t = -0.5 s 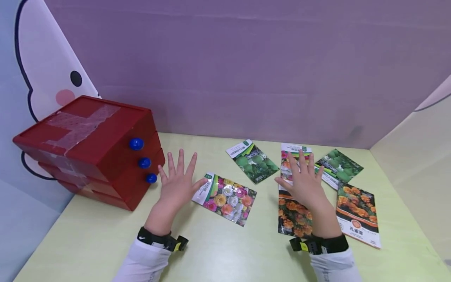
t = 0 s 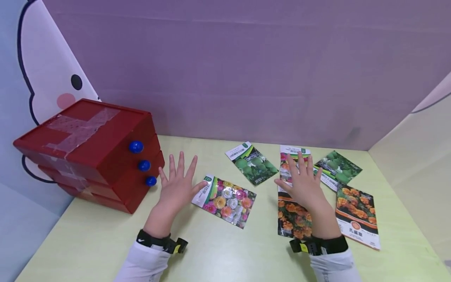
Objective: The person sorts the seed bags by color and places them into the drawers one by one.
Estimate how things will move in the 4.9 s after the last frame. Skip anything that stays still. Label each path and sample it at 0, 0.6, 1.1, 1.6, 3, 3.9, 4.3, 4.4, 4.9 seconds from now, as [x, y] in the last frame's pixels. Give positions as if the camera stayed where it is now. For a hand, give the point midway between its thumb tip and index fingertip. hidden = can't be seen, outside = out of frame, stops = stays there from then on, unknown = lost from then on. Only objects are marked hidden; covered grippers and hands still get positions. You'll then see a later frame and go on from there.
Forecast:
red bottom drawer with blue knob: [146, 184] [146, 184] [146, 184] [146, 184] [158, 184] [171, 186] stops
left hand: [201, 168] [180, 155] [127, 127] [130, 130] [134, 128] stops

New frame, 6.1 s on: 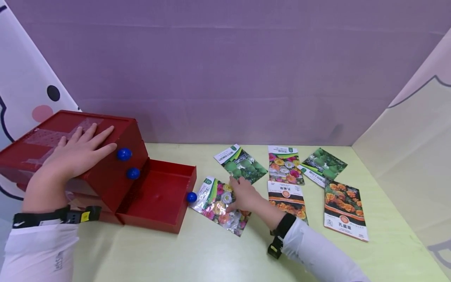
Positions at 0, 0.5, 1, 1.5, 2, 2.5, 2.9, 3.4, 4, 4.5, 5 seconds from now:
multicolored flower seed bag: [221, 205] [233, 194] [230, 181] [229, 178] [221, 181] [222, 184] [220, 186] [197, 189] [185, 189] [177, 187] [167, 189]
left hand: [117, 137] [104, 127] [136, 145] [181, 158] [196, 166] [206, 173] [210, 179] [185, 178] [173, 182] [165, 185] [158, 191]
right hand: [225, 190] [234, 178] [238, 172] [239, 175] [235, 178] [235, 180] [232, 181] [236, 171] [278, 147] [286, 154] [282, 156]

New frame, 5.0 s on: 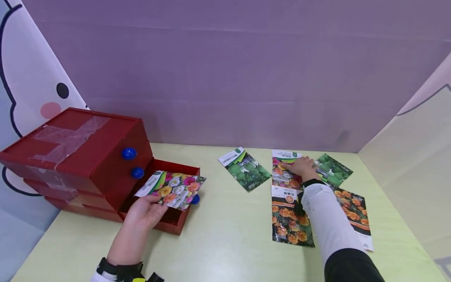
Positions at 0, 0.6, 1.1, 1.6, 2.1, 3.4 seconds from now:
multicolored flower seed bag: [171, 190] [162, 187] [162, 190] [161, 192] [162, 192] [157, 189]
multicolored flower seed bag: [287, 169] [286, 169] [286, 167] [286, 166] [288, 164] [286, 143]
left hand: [162, 191] [150, 189] [153, 190] [145, 186] [145, 182] [164, 175]
right hand: [286, 160] [285, 160] [286, 156] [288, 153] [289, 149] [294, 128]

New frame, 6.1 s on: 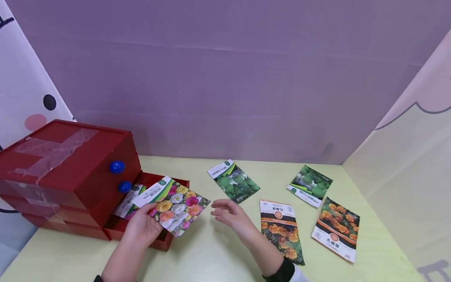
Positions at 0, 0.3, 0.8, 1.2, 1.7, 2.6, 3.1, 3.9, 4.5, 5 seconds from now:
red bottom drawer with blue knob: [156, 231] [156, 231] [156, 231] [157, 216] [156, 214] [153, 212] [152, 212] [144, 209] [133, 207] [127, 207]
multicolored flower seed bag: [173, 205] [162, 203] [149, 202] [147, 203] [152, 205] [146, 206] [146, 206] [146, 206] [146, 206] hidden
left hand: [160, 197] [151, 199] [135, 198] [137, 200] [137, 197] [108, 143] [104, 144] [108, 145] stops
right hand: [213, 202] [204, 206] [188, 212] [182, 209] [183, 209] [182, 209] [182, 208] [166, 200] [145, 199] [137, 198]

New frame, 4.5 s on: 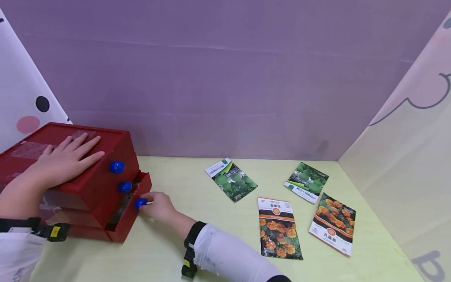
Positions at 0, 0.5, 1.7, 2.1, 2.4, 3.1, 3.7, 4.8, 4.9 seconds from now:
red bottom drawer with blue knob: [132, 207] [125, 208] [112, 233] stops
red middle drawer with blue knob: [119, 190] [119, 190] [119, 190] [118, 190] [118, 190] [128, 190] [138, 191] [145, 193] [145, 193]
right hand: [143, 199] [135, 198] [127, 183] [126, 184] [126, 184] [142, 185] [162, 186] [177, 192] [177, 192]

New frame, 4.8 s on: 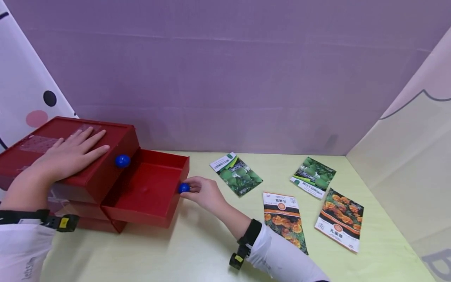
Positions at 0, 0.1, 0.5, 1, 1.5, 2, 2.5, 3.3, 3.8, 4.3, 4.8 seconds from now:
green gourd seed bag: [237, 174] [237, 174] [237, 174] [237, 174] [235, 174] [235, 172] [240, 165] [243, 167] [233, 174] [222, 184] [213, 197]
right hand: [182, 186] [182, 187] [187, 185] [228, 165] [237, 168] [239, 171] [246, 162] [246, 167] [238, 175] [230, 183] [222, 193]

